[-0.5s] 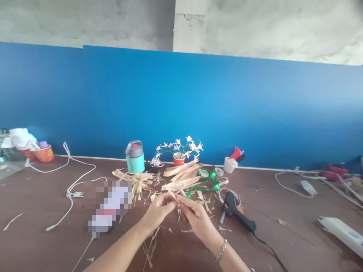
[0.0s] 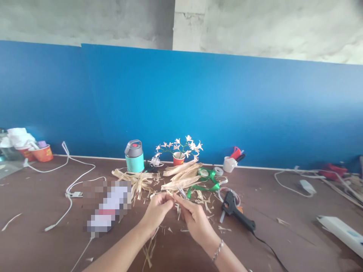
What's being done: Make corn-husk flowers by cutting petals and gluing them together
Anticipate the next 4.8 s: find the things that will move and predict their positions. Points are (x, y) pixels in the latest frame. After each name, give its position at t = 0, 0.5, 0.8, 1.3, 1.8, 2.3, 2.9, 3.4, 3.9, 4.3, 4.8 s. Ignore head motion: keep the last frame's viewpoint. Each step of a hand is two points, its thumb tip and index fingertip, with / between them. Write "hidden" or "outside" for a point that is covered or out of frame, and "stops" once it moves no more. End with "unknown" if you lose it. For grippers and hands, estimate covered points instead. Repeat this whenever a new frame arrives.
long husk-wrapped stem: (194, 214) (200, 218) (194, 214) (194, 216) (189, 216) (190, 216) (198, 220) (208, 214) (213, 217) (211, 214) (211, 214)
left hand: (174, 202)/(173, 206) (173, 200)/(172, 206) (173, 197)/(174, 202) (174, 200)/(173, 206) (175, 200)/(177, 203) (176, 200)/(179, 204) (172, 201)/(171, 208) (167, 194)/(168, 203) (162, 200)/(164, 202) (161, 200)/(165, 203) (152, 190)/(157, 188)
right hand: (183, 206)/(172, 196) (191, 210)/(176, 191) (186, 200)/(182, 186) (187, 207)/(175, 194) (180, 203)/(174, 195) (179, 202)/(173, 198) (186, 213)/(172, 195) (197, 196)/(193, 183) (206, 206)/(200, 188) (208, 207)/(201, 188) (197, 201)/(191, 193)

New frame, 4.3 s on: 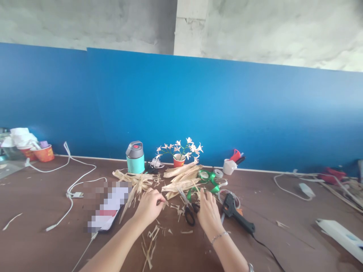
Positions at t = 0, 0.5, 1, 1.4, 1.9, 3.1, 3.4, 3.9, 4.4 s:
thin corn-husk strip: (126, 206) (126, 206) (128, 197) (139, 200) (155, 203) (147, 176) (142, 177) (156, 191) (154, 188)
short corn-husk piece: hidden hidden hidden (149, 180) (156, 178) (181, 172) (183, 166) (181, 157) (181, 157)
left hand: (161, 202)/(166, 205) (153, 192)/(157, 189) (137, 187)/(139, 179) (148, 179)/(145, 175) (156, 182)/(156, 178) (144, 177)/(144, 177) (141, 177)/(141, 176) (151, 182)/(152, 182) (157, 184)/(158, 187)
right hand: (207, 209)/(201, 190) (197, 203)/(191, 195) (196, 203)/(190, 198) (185, 200)/(180, 197) (156, 196)/(158, 195) (180, 175)/(182, 175) (174, 177)/(176, 176) (171, 194)/(161, 188) (166, 184)/(163, 180)

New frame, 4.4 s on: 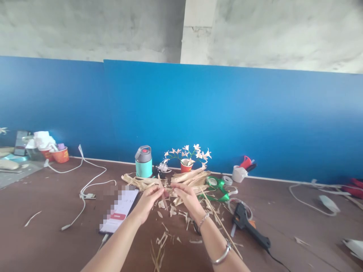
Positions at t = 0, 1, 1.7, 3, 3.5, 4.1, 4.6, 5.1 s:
thin corn-husk strip: (163, 193) (168, 201) (171, 198) (170, 199) (171, 196) (171, 202) (170, 199) (171, 202)
left hand: (165, 189)/(166, 192) (171, 194)/(176, 200) (172, 195)/(175, 202) (176, 203)/(168, 206) (173, 199)/(176, 203) (173, 199)/(173, 204) (174, 199)/(168, 205) (173, 197)/(177, 201)
right hand: (175, 189)/(171, 186) (174, 189)/(169, 190) (171, 190)/(167, 193) (170, 195)/(173, 198) (171, 192)/(173, 197) (171, 192)/(169, 195) (171, 194)/(170, 197) (171, 191)/(172, 198)

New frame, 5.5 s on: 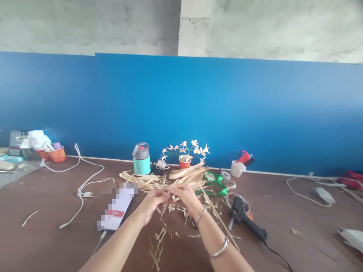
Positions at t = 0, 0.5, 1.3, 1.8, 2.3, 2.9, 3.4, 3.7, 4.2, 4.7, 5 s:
thin corn-husk strip: (168, 198) (171, 193) (170, 193) (170, 193) (169, 193) (172, 189) (173, 189) (171, 194) (170, 194) (171, 191) (172, 191)
left hand: (172, 194)/(170, 201) (172, 194)/(171, 201) (173, 196)/(167, 202) (172, 192)/(177, 197) (171, 192)/(175, 197) (174, 196)/(175, 196) (175, 196)/(175, 196) (173, 194)/(175, 199) stops
right hand: (168, 189)/(168, 193) (170, 186)/(172, 193) (168, 188)/(173, 194) (169, 186)/(175, 192) (170, 189)/(167, 189) (167, 189)/(173, 195) (168, 188)/(174, 194) (170, 188)/(170, 192) (170, 188)/(170, 190) (171, 186)/(171, 190) (171, 184)/(177, 190)

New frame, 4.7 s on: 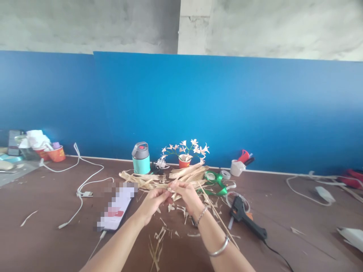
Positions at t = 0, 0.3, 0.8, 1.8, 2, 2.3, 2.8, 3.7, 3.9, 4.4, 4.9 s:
thin corn-husk strip: (170, 190) (172, 190) (172, 190) (171, 189) (172, 189) (173, 189) (174, 188) (171, 184) (177, 187) (161, 185) (162, 183)
left hand: (172, 191)/(172, 199) (172, 191)/(174, 199) (173, 192)/(175, 199) (171, 189)/(176, 195) (172, 190)/(175, 196) (173, 193)/(174, 201) (175, 201)/(171, 205) (161, 187)/(159, 186) (173, 192)/(173, 204) (161, 182)/(162, 186) (164, 185)/(164, 193)
right hand: (171, 185)/(170, 189) (171, 183)/(176, 189) (172, 183)/(177, 190) (172, 184)/(172, 190) (172, 183)/(175, 191) (176, 180)/(174, 181) (174, 181)/(183, 188) (185, 173)/(192, 184) (183, 174)/(189, 184) (178, 175)/(175, 181) (169, 195)/(168, 198)

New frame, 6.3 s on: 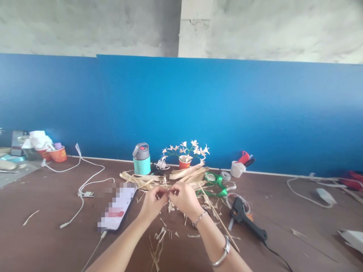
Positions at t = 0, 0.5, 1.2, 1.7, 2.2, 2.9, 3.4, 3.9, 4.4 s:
thin corn-husk strip: (167, 190) (186, 179) (173, 183) (171, 189) (173, 190) (174, 190) (187, 174) (180, 179) (164, 187)
left hand: (167, 194)/(166, 198) (149, 182)/(148, 187) (171, 191)/(173, 191) (172, 195)/(170, 199) (172, 196)/(168, 199) (174, 195)/(169, 200) (156, 182)/(155, 173) (165, 186)/(168, 191) unknown
right hand: (173, 194)/(169, 195) (187, 177)/(187, 181) (170, 187)/(173, 190) (170, 187)/(171, 189) (174, 183)/(177, 188) (177, 183)/(176, 186) (188, 174)/(188, 175) (184, 175)/(182, 176) (168, 190)/(164, 194)

